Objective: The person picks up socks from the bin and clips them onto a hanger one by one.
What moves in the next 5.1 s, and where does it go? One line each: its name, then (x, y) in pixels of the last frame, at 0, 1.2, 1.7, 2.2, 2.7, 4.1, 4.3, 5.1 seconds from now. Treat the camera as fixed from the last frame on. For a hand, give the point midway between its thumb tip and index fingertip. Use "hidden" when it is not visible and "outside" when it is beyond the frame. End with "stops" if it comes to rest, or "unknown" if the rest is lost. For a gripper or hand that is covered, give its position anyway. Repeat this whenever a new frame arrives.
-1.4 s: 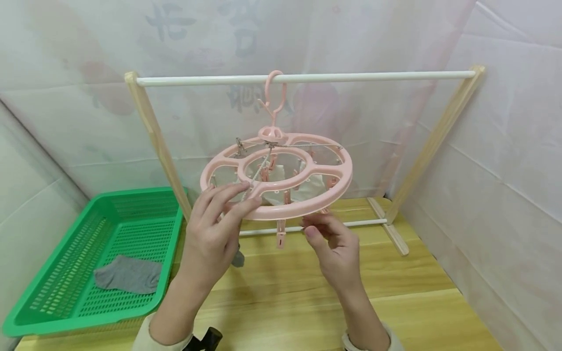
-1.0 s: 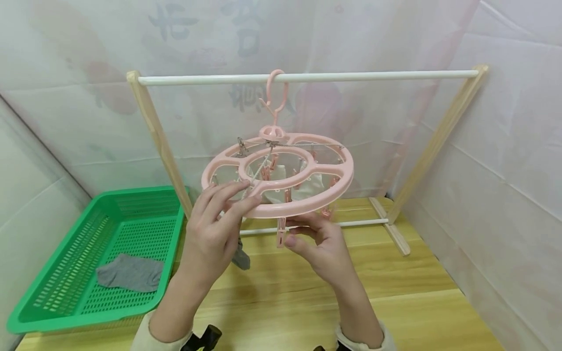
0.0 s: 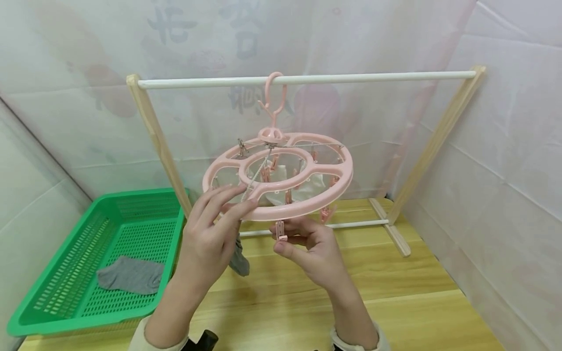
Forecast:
gray ankle sock: (131, 275) (131, 275) (131, 275) (132, 266) (133, 265) (150, 286) (151, 284) (154, 272)
left hand: (255, 206) (156, 240) (161, 263) (166, 280) (165, 290) (162, 294) unknown
right hand: (283, 236) (292, 232) stops

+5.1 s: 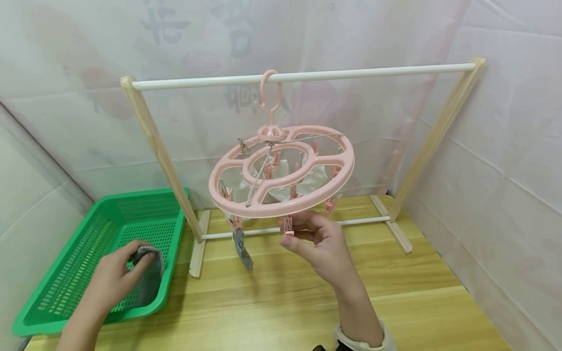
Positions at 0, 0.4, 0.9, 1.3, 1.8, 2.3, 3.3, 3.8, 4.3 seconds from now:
gray ankle sock: (149, 274) (152, 259) (154, 264) (167, 272) (175, 277) (181, 274) (211, 277) (238, 269) (252, 259)
left hand: (162, 254) (157, 239) (142, 230) (169, 254) (184, 292) (187, 280) (224, 260) (244, 252) (256, 250)

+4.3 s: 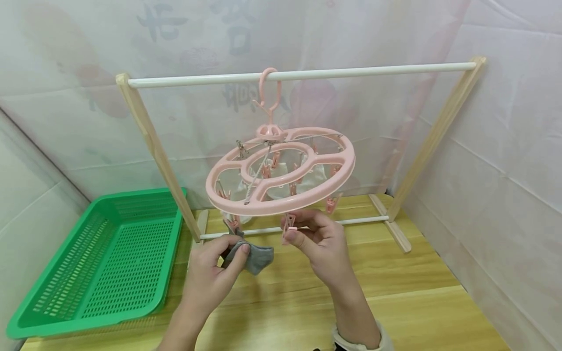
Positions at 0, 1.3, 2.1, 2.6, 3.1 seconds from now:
gray ankle sock: (251, 258) (280, 256) (274, 253) (277, 258) (280, 257)
left hand: (255, 250) (282, 248) (286, 244) stops

